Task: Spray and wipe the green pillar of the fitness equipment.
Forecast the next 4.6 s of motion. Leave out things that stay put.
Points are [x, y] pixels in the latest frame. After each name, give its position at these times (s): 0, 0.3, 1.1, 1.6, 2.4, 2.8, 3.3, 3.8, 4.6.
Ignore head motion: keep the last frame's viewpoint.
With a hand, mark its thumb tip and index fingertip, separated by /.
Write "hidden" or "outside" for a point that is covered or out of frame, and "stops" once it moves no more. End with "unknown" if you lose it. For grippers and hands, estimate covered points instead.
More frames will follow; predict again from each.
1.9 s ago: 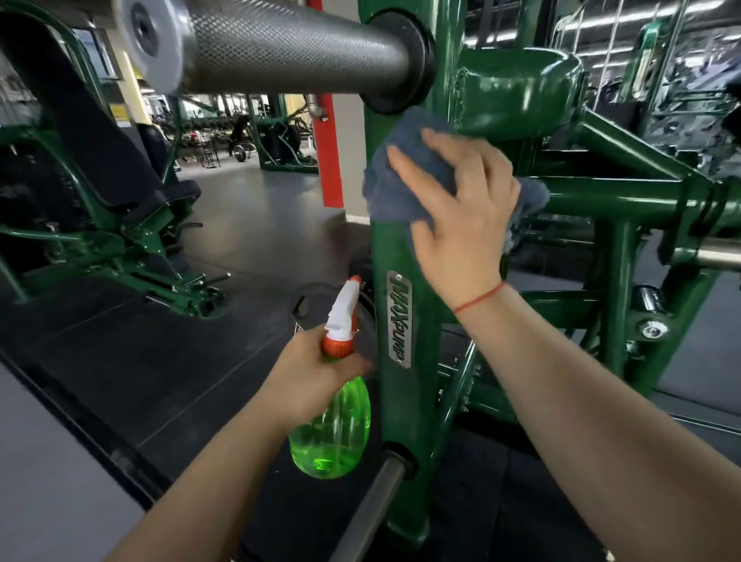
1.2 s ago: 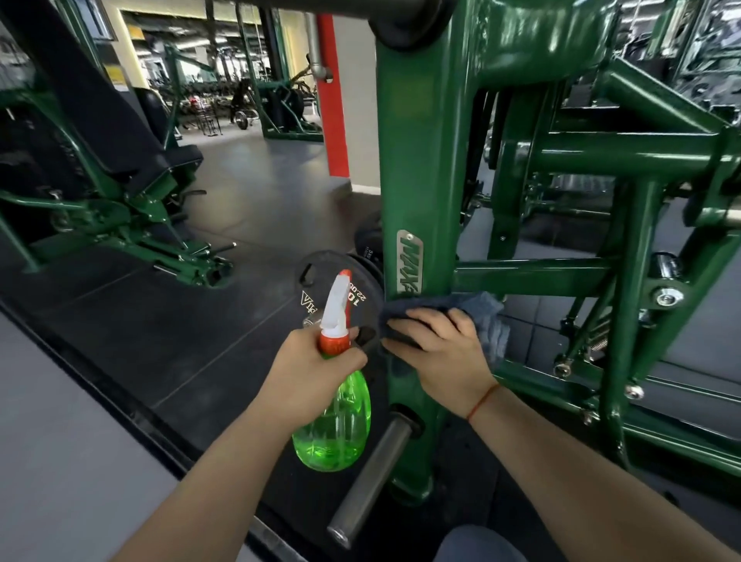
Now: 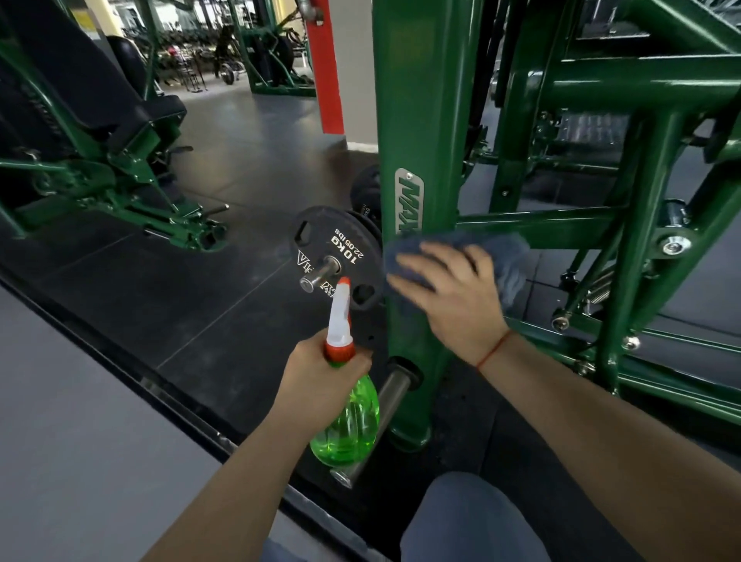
green spray bottle: [346, 403] [369, 388] [432, 314] [458, 314] [432, 327] [435, 332] [377, 415] [363, 438] [304, 438]
blue-gray cleaning cloth: [460, 267] [433, 183] [492, 126] [465, 293] [451, 261] [441, 365] [438, 346] [429, 394] [432, 392]
left hand: [363, 356]/[351, 362] [382, 343]/[389, 331] [444, 275]/[421, 197] [472, 279]/[422, 185] [448, 300]/[415, 213] [446, 305]/[416, 223] [381, 389]/[391, 382] [362, 406]/[378, 392] [312, 406]/[318, 404]
right hand: [431, 283]/[394, 268] [429, 200]/[417, 161] [508, 80]/[500, 80] [455, 257]/[440, 258] [432, 227]/[420, 232] [439, 332]/[437, 340] [450, 335]/[453, 323] [438, 383]/[454, 390] [435, 388]/[457, 392]

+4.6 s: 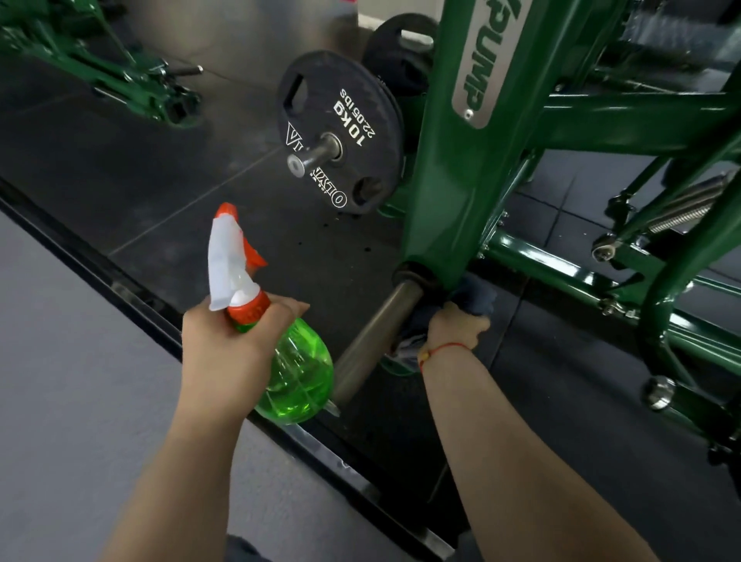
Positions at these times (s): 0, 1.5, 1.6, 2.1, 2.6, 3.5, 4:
green spray bottle: [278, 350] [240, 454] [242, 442] [218, 371] [198, 372] [249, 374] [289, 408]
blue-gray cleaning cloth: [446, 313] [403, 278] [392, 292] [356, 349] [374, 303] [394, 309] [407, 343]
left hand: [294, 306]/[303, 304] [289, 433]/[301, 416] [290, 421]/[306, 399] [254, 336]/[261, 309] [238, 323]/[232, 308] [292, 340]/[293, 337] [347, 373]/[336, 366]
right hand: [453, 309]/[476, 317] [397, 248]/[400, 239] [382, 279]/[390, 256] [324, 331]/[325, 311] [332, 357]/[334, 358] [393, 306]/[421, 284] [423, 325]/[415, 329]

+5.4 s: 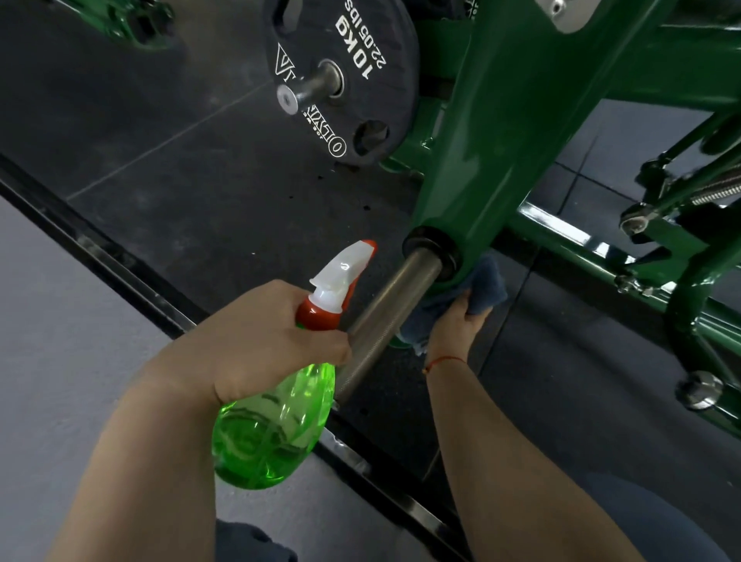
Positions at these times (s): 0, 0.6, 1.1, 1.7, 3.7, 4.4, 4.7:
green spray bottle: [287, 394] [276, 398] [285, 401] [297, 404] [292, 410] [348, 208] [398, 125]
blue-gray cleaning cloth: [456, 301] [439, 303] [425, 304] [481, 285] [485, 285] outside [695, 32]
left hand: [357, 355]/[338, 327] [358, 349]/[334, 305] [351, 361]/[331, 338] [367, 359]/[328, 362] [363, 358]/[338, 341] [474, 49]/[368, 99] outside

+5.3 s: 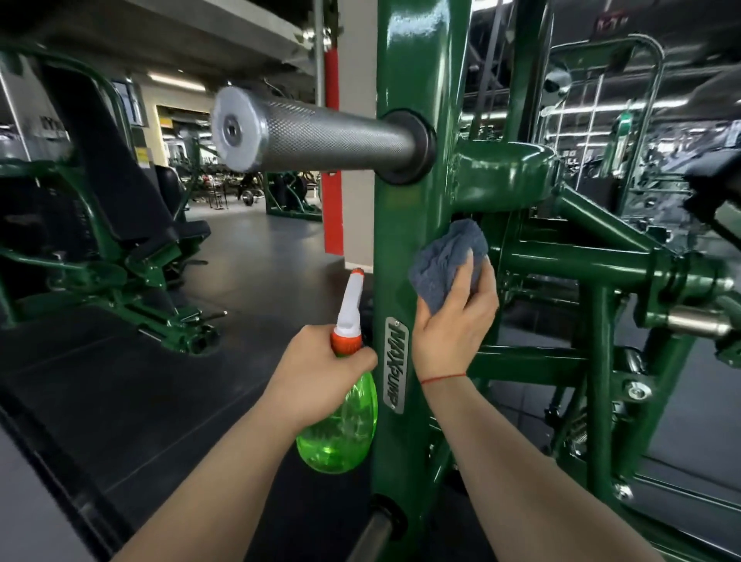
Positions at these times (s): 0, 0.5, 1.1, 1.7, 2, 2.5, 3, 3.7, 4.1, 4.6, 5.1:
green spray bottle: [339, 403] [376, 361] [434, 296] outside outside outside outside outside outside outside outside
blue-gray cleaning cloth: [445, 264] [453, 246] [491, 184] outside outside outside outside outside outside outside outside
left hand: [370, 355]/[342, 368] [403, 312]/[390, 317] [462, 282]/[443, 259] outside outside outside outside outside outside outside outside
right hand: [430, 287]/[470, 253] [445, 267]/[474, 221] [493, 168]/[517, 163] outside outside outside outside outside outside outside outside

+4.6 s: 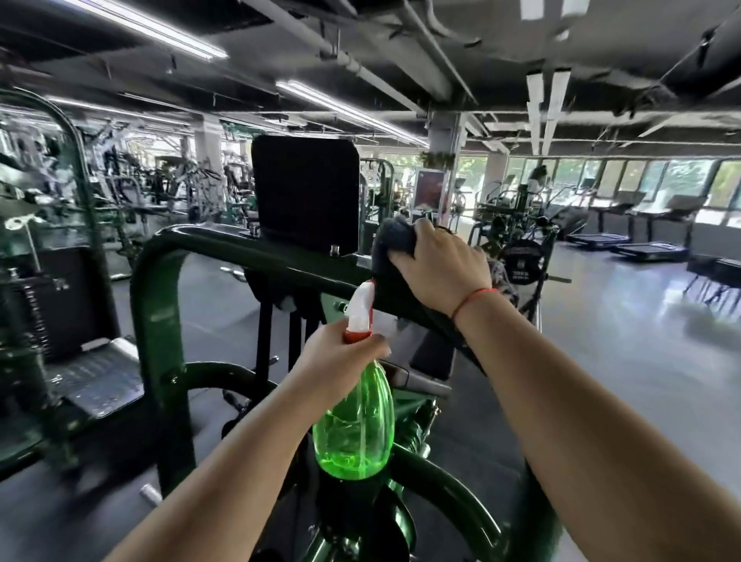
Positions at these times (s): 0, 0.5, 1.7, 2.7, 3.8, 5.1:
green spray bottle: [354, 402] [347, 427] [300, 450] [315, 469] outside outside
blue-gray cleaning cloth: [405, 257] [366, 255] [472, 310] [500, 371] [530, 430] [501, 523]
left hand: [388, 345]/[376, 351] [376, 355]/[353, 368] [338, 390]/[331, 407] [357, 417]/[347, 413] [437, 538]/[407, 542] [428, 544]/[409, 549]
right hand: [391, 247]/[414, 243] [346, 268]/[351, 239] [429, 352]/[425, 357] [459, 380]/[451, 367] [520, 450]/[523, 416] [506, 552]/[495, 494]

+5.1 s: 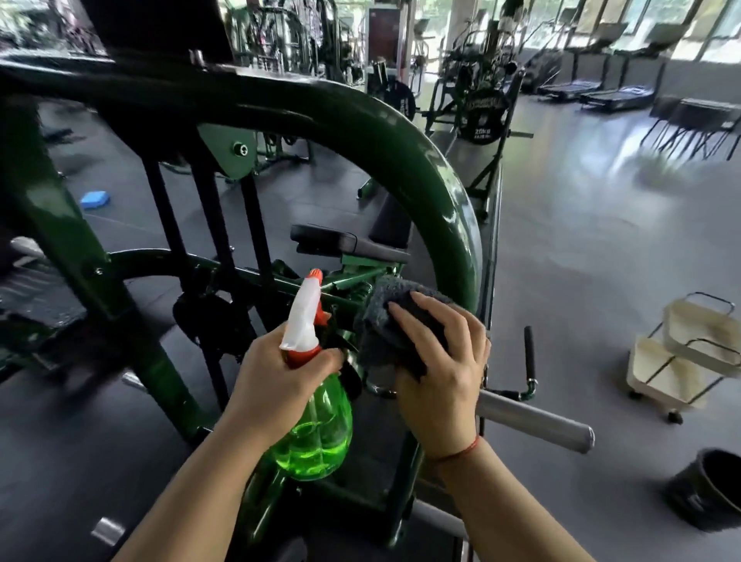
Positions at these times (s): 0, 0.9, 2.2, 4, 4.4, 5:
green spray bottle: [309, 409] [11, 187] [30, 156] [72, 274] [183, 307] [289, 413]
blue-gray cleaning cloth: [402, 324] outside [134, 68] [231, 160] [290, 232] [377, 338]
left hand: [335, 353]/[319, 360] [11, 107]/[73, 146] [42, 85]/outside [123, 225]/[88, 231] [223, 255]/[202, 258] [315, 358]/[306, 352]
right hand: [406, 347]/[396, 301] outside [82, 21]/[99, 11] [271, 151]/[235, 135] unknown

